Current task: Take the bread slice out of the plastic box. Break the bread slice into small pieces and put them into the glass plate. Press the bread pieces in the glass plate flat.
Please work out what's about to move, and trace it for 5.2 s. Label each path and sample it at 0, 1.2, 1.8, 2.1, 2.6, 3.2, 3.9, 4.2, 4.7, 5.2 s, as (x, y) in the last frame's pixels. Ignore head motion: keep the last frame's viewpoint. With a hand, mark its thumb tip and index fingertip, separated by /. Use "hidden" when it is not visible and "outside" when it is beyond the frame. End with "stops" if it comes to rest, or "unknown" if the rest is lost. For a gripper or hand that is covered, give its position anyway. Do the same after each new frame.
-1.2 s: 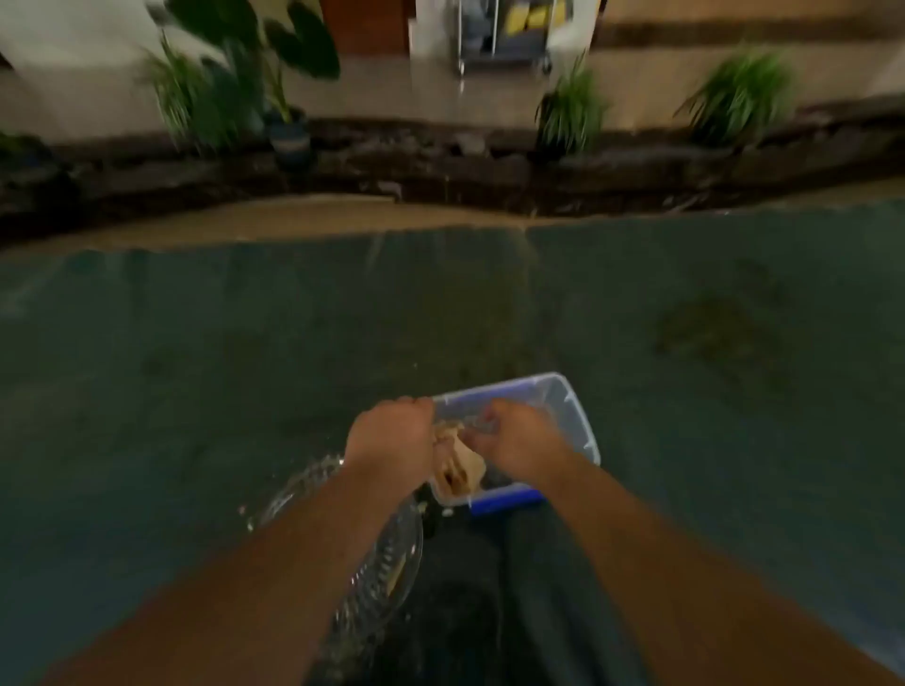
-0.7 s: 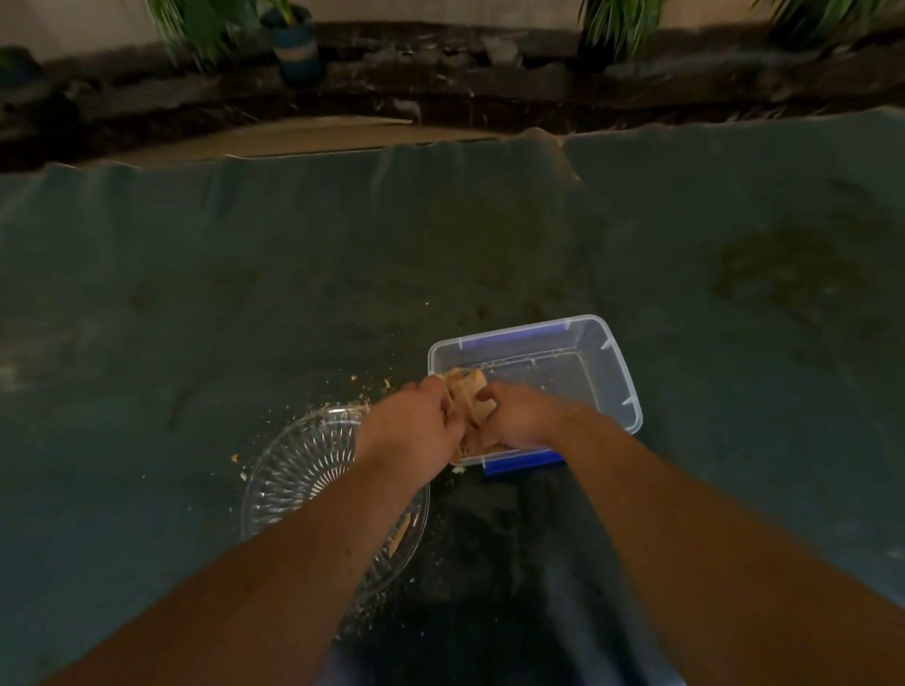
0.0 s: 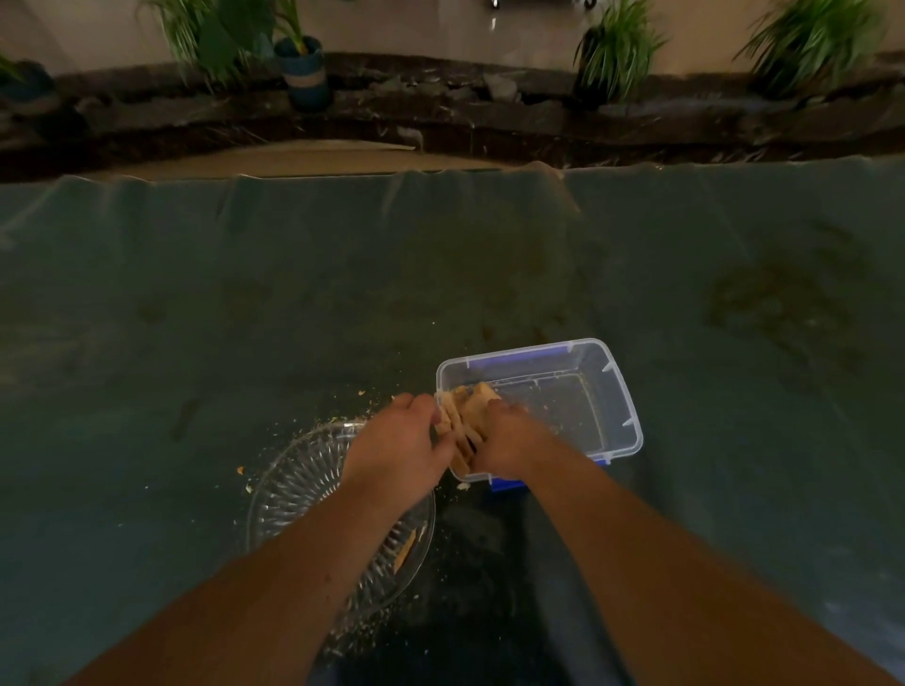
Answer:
toasted bread slice: (457, 424) (318, 459) (306, 501) (299, 477) (294, 480) (294, 480) (294, 480) (294, 480) (294, 480) (304, 466)
toasted bread slice: (475, 413) (329, 477) (361, 467) (378, 465) (360, 471) (360, 471) (360, 471) (360, 471) (360, 471) (362, 450)
toasted bread slice: hidden (450, 429) (450, 429) (450, 429) (450, 429) (449, 415) (307, 514) (315, 520) (297, 572) (305, 566)
toasted bread slice: hidden (453, 429) (453, 429) (453, 429) (454, 426) (466, 403) (377, 515) (366, 518) (370, 568) (366, 570)
left hand: (452, 427)/(439, 418) (310, 455)/(287, 460) (305, 507)/(294, 469) (332, 511)/(329, 482) (423, 389)/(411, 430) (445, 418)/(437, 419) (283, 525)/(266, 486) (312, 530)/(294, 484) (302, 561)/(300, 539) (321, 531)/(318, 478)
right hand: (459, 452)/(466, 420) (354, 434)/(346, 440) (367, 502)/(368, 448) (380, 504)/(370, 474) (446, 380)/(459, 397) (472, 395)/(479, 414) (401, 510)/(412, 488) (358, 525)/(380, 473) (382, 526)/(368, 516) (356, 513)/(360, 469)

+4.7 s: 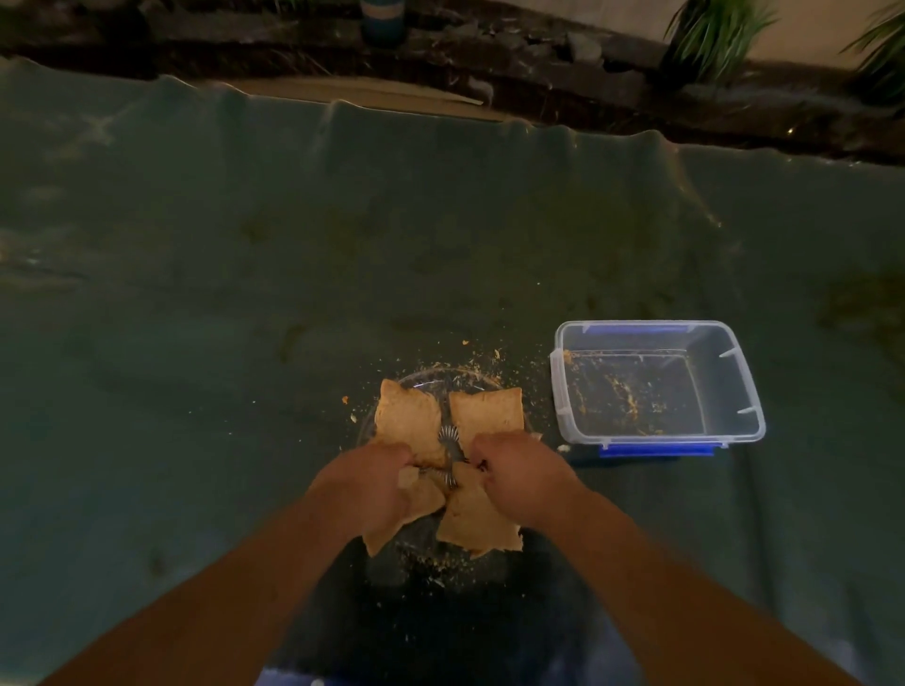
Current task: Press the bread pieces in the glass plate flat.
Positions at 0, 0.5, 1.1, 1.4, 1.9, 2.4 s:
toasted bread slice: (409, 421) (417, 405) (413, 411) (417, 404) (412, 414) (414, 417)
toasted bread slice: (488, 419) (485, 398) (487, 403) (485, 401) (488, 409) (489, 413)
toasted bread slice: (406, 505) (415, 500) (422, 494) (415, 499) (423, 497) (395, 495)
toasted bread slice: (478, 512) (475, 513) (479, 485) (477, 492) (475, 491) (495, 475)
left hand: (412, 495)/(406, 475) (433, 470)/(428, 419) (424, 505)/(420, 472) (439, 469)/(442, 413) (443, 466)/(425, 412) (394, 482)/(412, 421)
right hand: (491, 474)/(475, 463) (469, 457)/(469, 416) (482, 500)/(470, 452) (457, 467)/(463, 408) (452, 468)/(469, 411) (416, 540)/(396, 494)

